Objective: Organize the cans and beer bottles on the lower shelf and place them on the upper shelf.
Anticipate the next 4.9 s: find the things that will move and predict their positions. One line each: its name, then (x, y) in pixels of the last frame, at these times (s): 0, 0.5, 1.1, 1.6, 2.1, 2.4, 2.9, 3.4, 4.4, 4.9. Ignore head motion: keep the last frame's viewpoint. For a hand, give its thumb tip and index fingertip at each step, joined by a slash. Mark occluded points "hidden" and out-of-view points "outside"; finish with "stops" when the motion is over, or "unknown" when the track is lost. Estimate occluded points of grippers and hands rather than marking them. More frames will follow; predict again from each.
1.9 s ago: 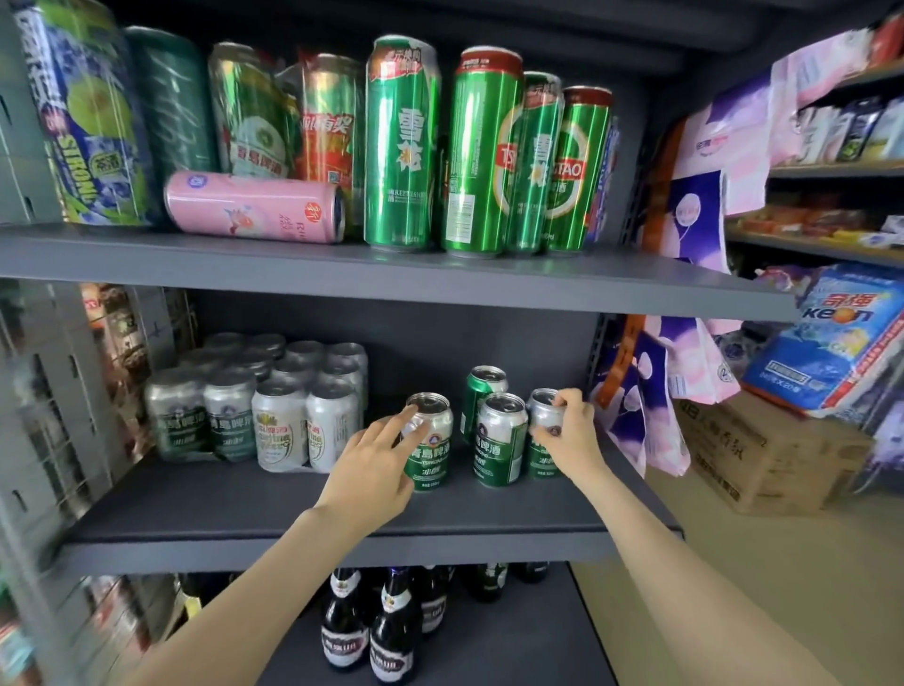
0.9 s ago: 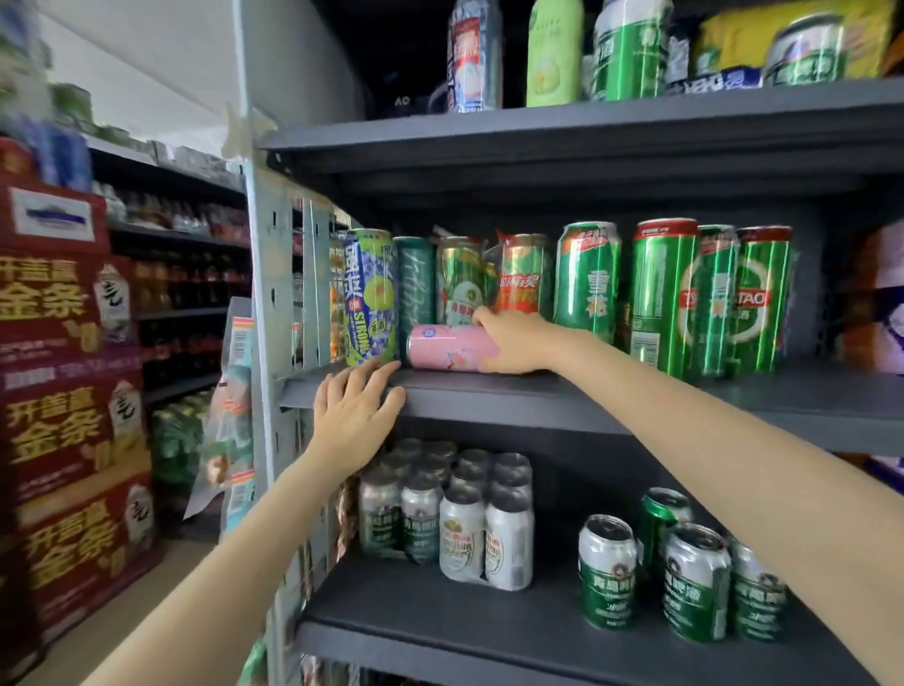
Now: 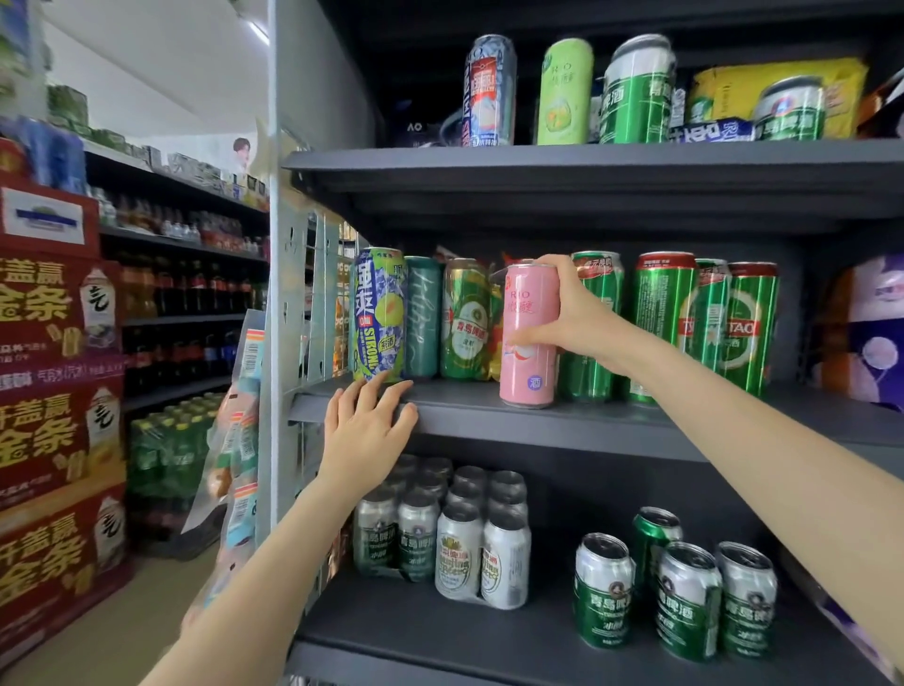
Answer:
pink RIO can: (530, 334) (562, 346) (680, 647) (711, 474) (561, 307) (583, 262) outside outside outside outside
blue and green RIO Strong can: (379, 314) (379, 314) (379, 314) (379, 314) (383, 313) (388, 313) outside outside outside outside
left hand: (406, 407)/(405, 373) (410, 405)/(405, 377) (390, 646)/(400, 585) (421, 455)/(418, 405) (418, 321)/(350, 292) (419, 333)/(381, 289) outside outside outside outside
right hand: (505, 337)/(525, 270) (542, 366)/(593, 251) (661, 671)/(696, 543) (671, 480)/(778, 353) (542, 333)/(560, 212) (567, 289)/(567, 169) outside outside outside outside

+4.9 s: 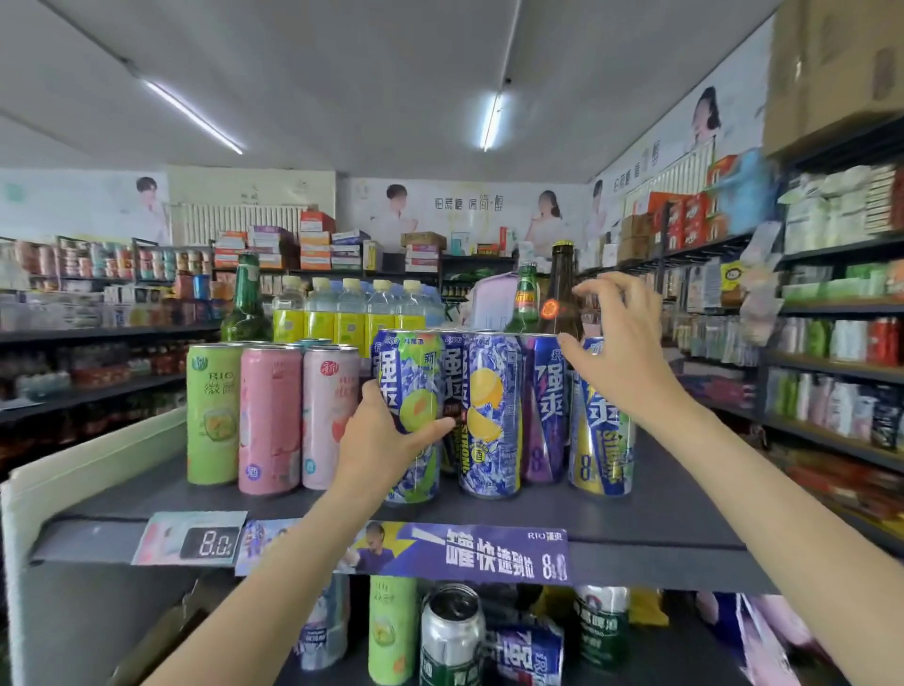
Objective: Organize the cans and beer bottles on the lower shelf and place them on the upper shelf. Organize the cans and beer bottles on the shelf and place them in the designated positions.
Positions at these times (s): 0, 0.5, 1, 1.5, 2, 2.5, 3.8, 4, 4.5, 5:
brown beer bottle with yellow label: (562, 300) (562, 300) (562, 300) (592, 348) (637, 374) (750, 373) outside outside outside outside
left hand: (454, 419)/(396, 396) (438, 373)/(403, 311) (639, 353)/(588, 328) (653, 358)/(580, 331) (631, 356)/(577, 335) (660, 419)/(609, 373) outside outside outside outside
right hand: (560, 330)/(575, 288) (609, 345)/(627, 309) (594, 310)/(606, 270) (585, 334)/(605, 263) (637, 373)/(635, 317) (761, 367)/(740, 275) outside outside outside outside

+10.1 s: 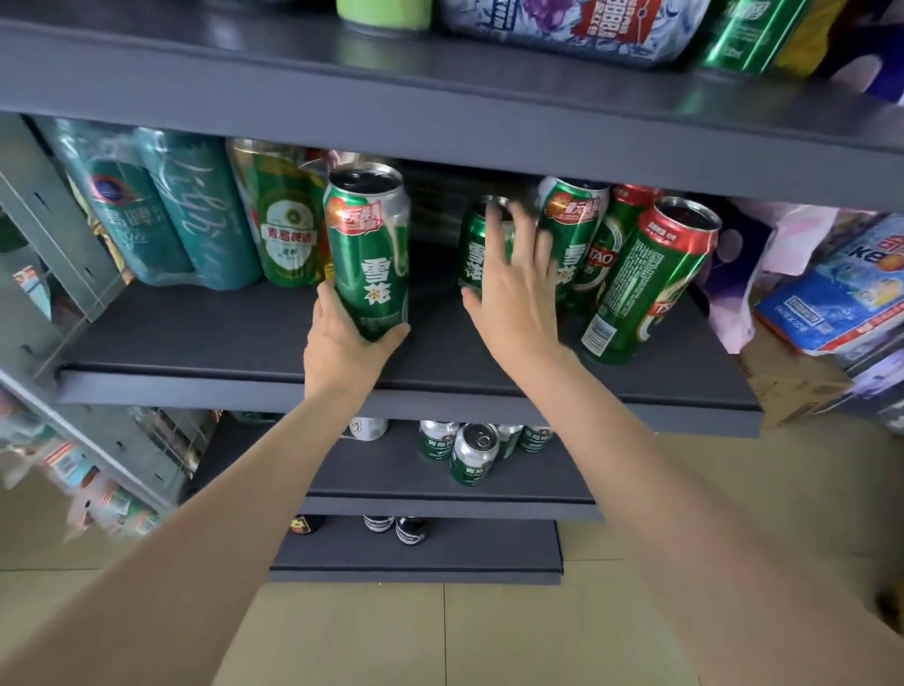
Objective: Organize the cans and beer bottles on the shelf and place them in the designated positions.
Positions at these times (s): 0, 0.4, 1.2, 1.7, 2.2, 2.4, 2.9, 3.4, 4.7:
tall green Snow beer can: (369, 250) (358, 251) (436, 262) stops
short green Snow beer can: (483, 248) (459, 262) (552, 485) (560, 449) stops
tall green Snow beer can: (571, 240) (571, 240) (571, 240) (571, 240) (571, 240) (571, 240) (537, 256) (504, 257) (647, 29)
purple RIO Strong can: (572, 24) (572, 24) (572, 24) (572, 24) (572, 24) (572, 24) (572, 24) (572, 24) outside
left hand: (406, 321)/(348, 282) (396, 325)/(341, 282) (422, 334)/(387, 298) (411, 343)/(396, 325) (412, 372)/(405, 343) (410, 390)/(413, 349) (402, 392)/(414, 342) (401, 392)/(414, 338) (322, 136)/(345, 36)
right hand: (469, 279)/(495, 201) (436, 283)/(465, 245) (535, 484)/(569, 476) (555, 456)/(572, 435) (563, 484)/(561, 458) (577, 370)/(572, 320) (549, 261)/(570, 174) (497, 238)/(530, 192) (612, 47)/outside

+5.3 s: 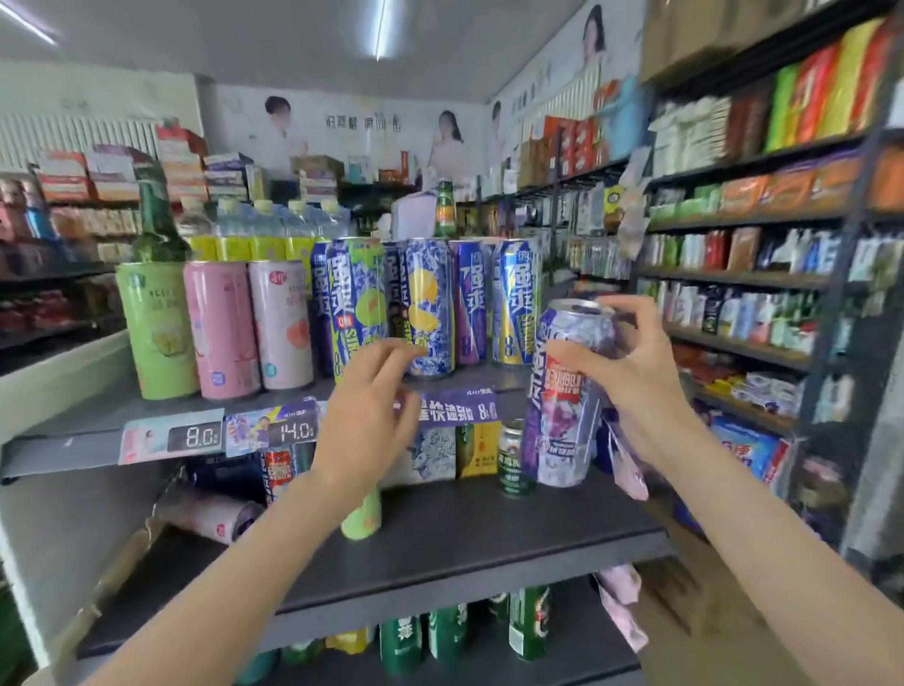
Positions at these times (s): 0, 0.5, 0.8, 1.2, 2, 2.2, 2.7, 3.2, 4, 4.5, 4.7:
purple RIO Strong can: (568, 393) (573, 306) (555, 300) (549, 299) (535, 299) (535, 299) (535, 299) (535, 299) (535, 299) hidden hidden
green glass beer bottle: (445, 212) (445, 212) (445, 212) (445, 212) (445, 212) (445, 212) (450, 221) (455, 198) (464, 208) outside outside
left hand: (407, 382)/(419, 349) (461, 305)/(454, 235) (467, 276)/(451, 241) (461, 275)/(447, 250) (448, 257)/(445, 230) (450, 201)/(443, 151) (433, 225)/(425, 170) (425, 228)/(414, 180) (481, 283)/(431, 177) outside outside
right hand: (544, 345)/(593, 305) (561, 246)/(592, 235) (547, 248)/(569, 235) (546, 337)/(558, 309) (555, 256)/(572, 231) (518, 205)/(529, 170) (436, 228)/(437, 171) (445, 168)/(443, 105) (451, 163)/(445, 127) outside outside

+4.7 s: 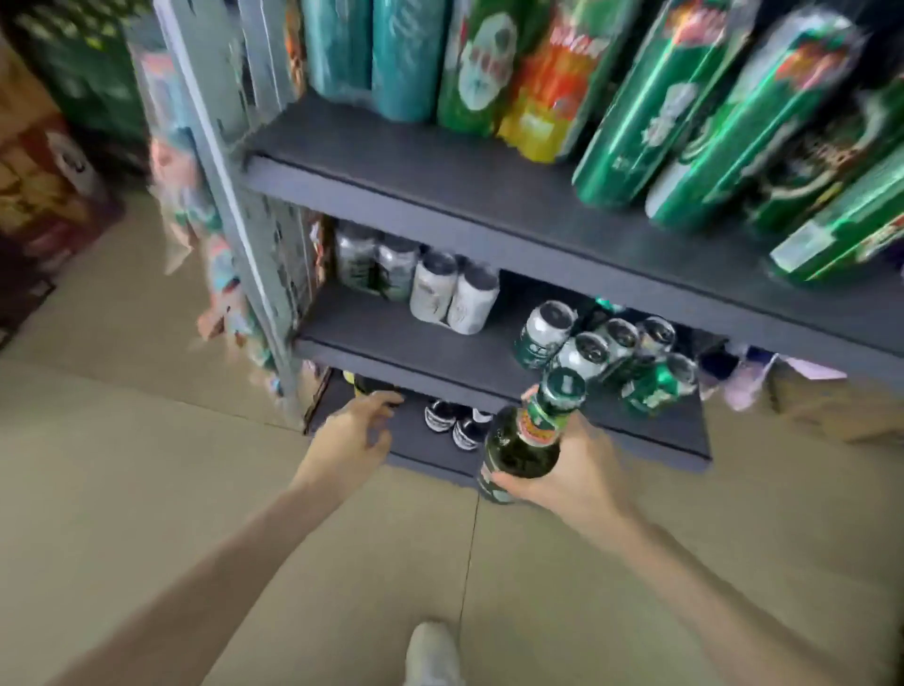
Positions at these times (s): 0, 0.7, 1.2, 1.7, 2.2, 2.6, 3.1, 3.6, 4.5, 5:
green glass beer bottle: (527, 441) (550, 451) (557, 431) (549, 450) (549, 450) (549, 450) (549, 450) (549, 450) hidden hidden
left hand: (380, 433)/(400, 400) (479, 443)/(464, 414) (484, 438)/(466, 412) (465, 454)/(478, 432) (479, 402)/(498, 377) (478, 378)/(488, 360) (468, 353)/(499, 315) unknown
right hand: (487, 477)/(516, 417) (525, 454)/(556, 442) (543, 425)/(584, 413) (551, 475)/(565, 459) (559, 409)/(593, 383) (548, 381)/(573, 364) (634, 393)/(643, 342) unknown

